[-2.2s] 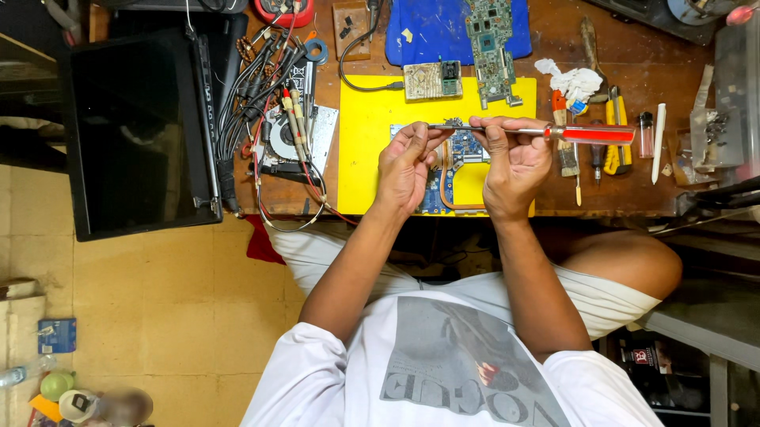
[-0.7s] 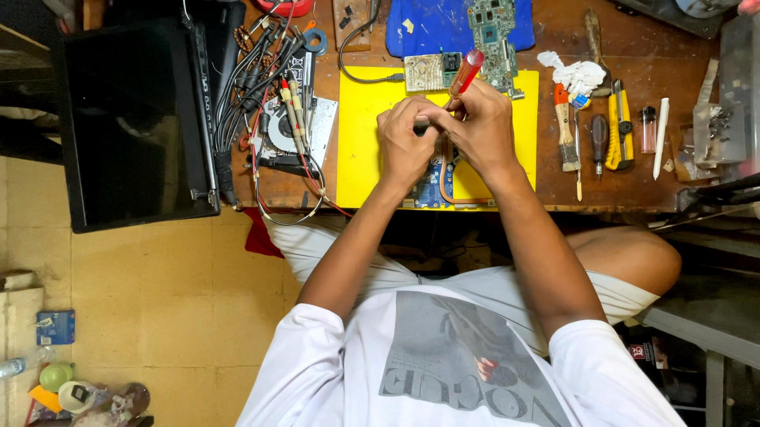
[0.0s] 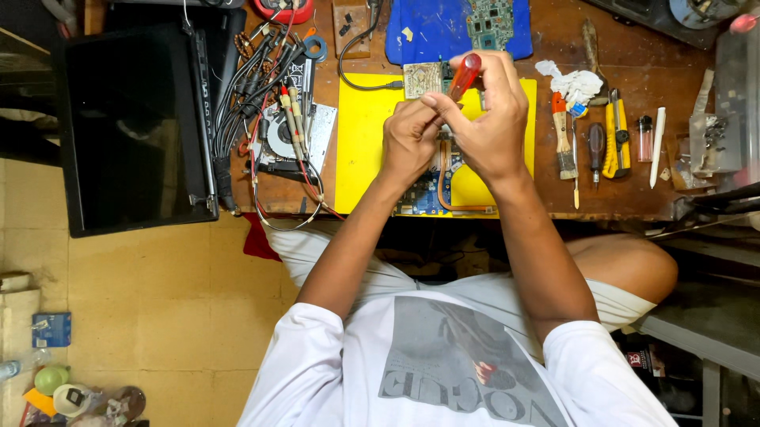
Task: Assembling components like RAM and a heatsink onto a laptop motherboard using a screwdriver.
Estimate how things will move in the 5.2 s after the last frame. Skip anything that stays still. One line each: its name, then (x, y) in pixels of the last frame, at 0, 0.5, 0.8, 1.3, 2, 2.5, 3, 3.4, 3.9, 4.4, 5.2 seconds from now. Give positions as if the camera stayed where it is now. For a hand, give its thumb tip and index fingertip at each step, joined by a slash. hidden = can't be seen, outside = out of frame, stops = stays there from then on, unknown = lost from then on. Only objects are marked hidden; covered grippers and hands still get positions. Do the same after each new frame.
red-handled screwdriver: (457, 89) (457, 89) (458, 84) (450, 83) (453, 83) (479, 102) (539, 114) (550, 119) (557, 130) (554, 130) (484, 138)
left hand: (437, 117)/(439, 125) (443, 117)/(445, 114) (429, 126)/(451, 105) (428, 121)/(446, 117) (433, 116)/(446, 114) (392, 113)/(395, 100) (380, 114)/(384, 110) (387, 112)/(390, 112) (417, 131)/(428, 139) (420, 138)/(429, 147) (426, 178)/(427, 160)
right hand: (427, 88)/(454, 69) (430, 90)/(466, 78) (447, 88)/(457, 63) (448, 86)/(458, 38) (447, 87)/(469, 50) (447, 114)/(445, 110) (491, 112)/(491, 110) (504, 115)/(500, 115) (521, 125)/(511, 123) (510, 126)/(503, 127) (456, 147)/(455, 148)

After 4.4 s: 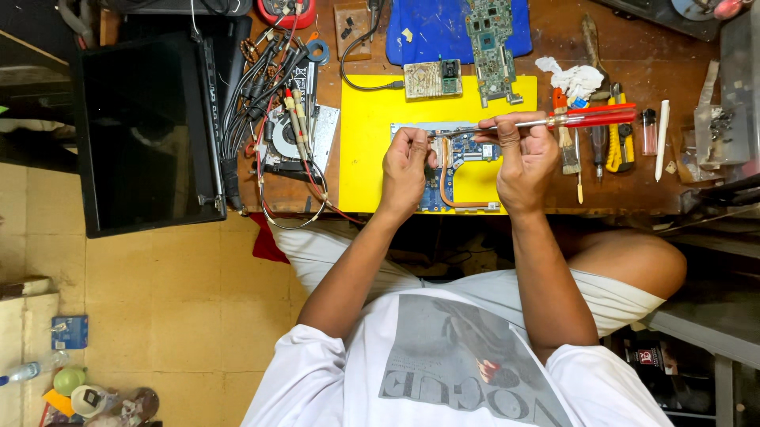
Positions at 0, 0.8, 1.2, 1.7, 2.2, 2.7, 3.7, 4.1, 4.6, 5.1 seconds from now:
red-handled screwdriver: (551, 121) (484, 131) (475, 132) (462, 140) (463, 143) (457, 136) (463, 136) (453, 134) (479, 123) (539, 122)
left hand: (419, 134)/(429, 143) (427, 174)/(428, 156) (428, 177)/(428, 159) (447, 157)/(447, 155) (452, 160)/(449, 148) (456, 154)/(454, 140) (450, 151)/(456, 148) (438, 144)/(453, 157) (448, 149)/(452, 158) (402, 134)/(399, 117)
right hand: (506, 119)/(500, 120) (454, 141)/(454, 142) (452, 142)/(451, 142) (436, 147)/(455, 157) (442, 138)/(471, 133) (445, 136)/(475, 125) (448, 136)/(465, 125) (445, 143)/(447, 115) (450, 134)/(443, 141) (531, 154)/(537, 138)

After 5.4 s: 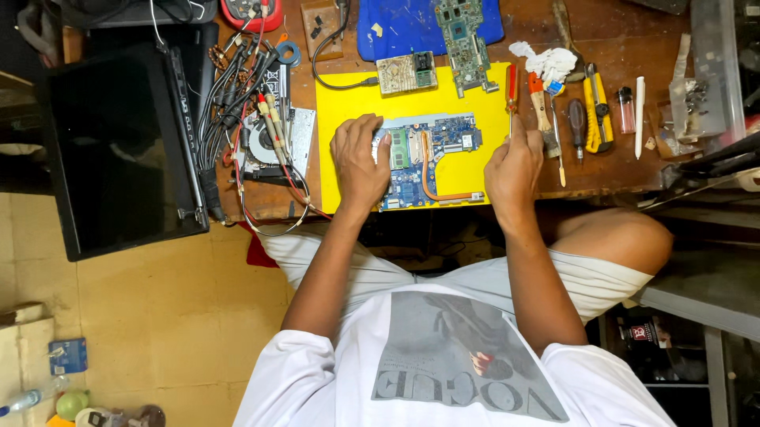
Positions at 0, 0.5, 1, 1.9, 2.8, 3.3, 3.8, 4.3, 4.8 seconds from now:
left hand: (385, 137)/(382, 120) (388, 138)/(385, 122) (394, 135)/(391, 118) (403, 132)/(406, 119) (465, 130)/(469, 116) (516, 169)/(515, 139) (508, 177)/(506, 152) stops
right hand: (511, 142)/(517, 118) (501, 127)/(496, 106) (467, 112)/(477, 100) (476, 118)/(482, 107) (531, 80)/(532, 74) outside outside outside outside

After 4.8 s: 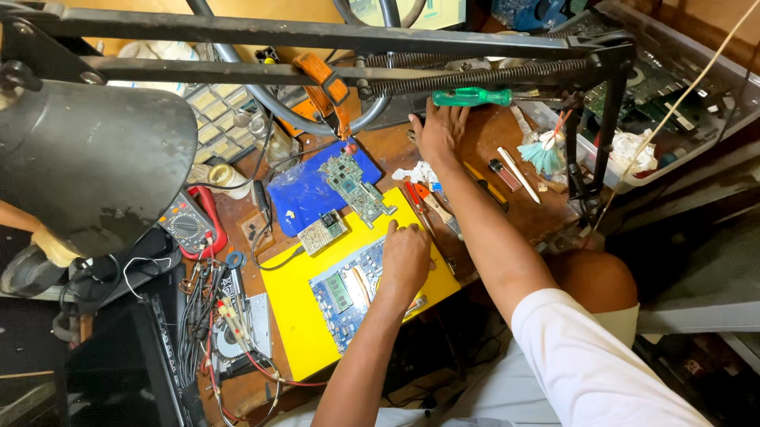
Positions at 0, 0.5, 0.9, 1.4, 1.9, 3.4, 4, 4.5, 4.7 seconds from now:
left hand: (434, 266)/(423, 248) (435, 265)/(423, 247) (435, 266)/(423, 246) (435, 258)/(425, 246) (434, 258)/(426, 246) (436, 258)/(425, 244) (438, 256)/(421, 250) (302, 271)/(315, 274) (294, 294)/(292, 285)
right hand: (411, 116)/(429, 99) (411, 116)/(427, 101) (414, 116)/(432, 98) (413, 112)/(424, 105) (413, 112)/(425, 95) (414, 108)/(430, 89) (441, 80)/(439, 80) (370, 231)/(374, 223) (381, 251)/(387, 232)

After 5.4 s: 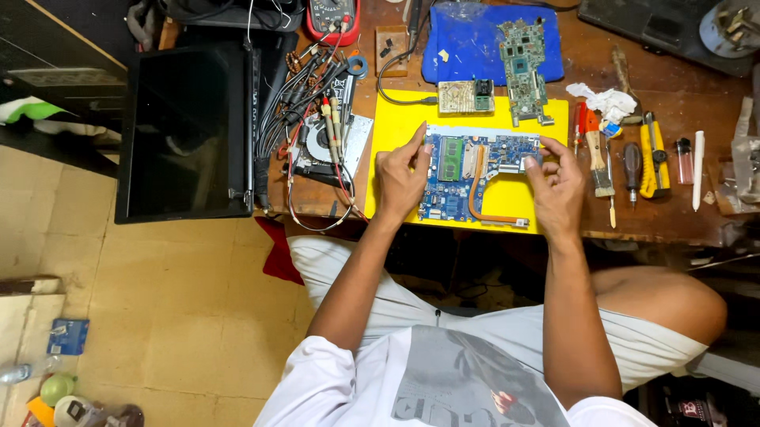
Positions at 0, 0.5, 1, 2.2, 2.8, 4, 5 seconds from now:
blue laptop motherboard with RAM and copper heatsink: (476, 178) (475, 162) stops
left hand: (425, 146)/(425, 131) (424, 140)/(421, 118) stops
right hand: (530, 163)/(543, 142) (537, 153)/(547, 129) (536, 153)/(546, 127) (501, 125)/(510, 107) (536, 107)/(529, 103) (521, 113)/(512, 118) (558, 126)/(558, 114)

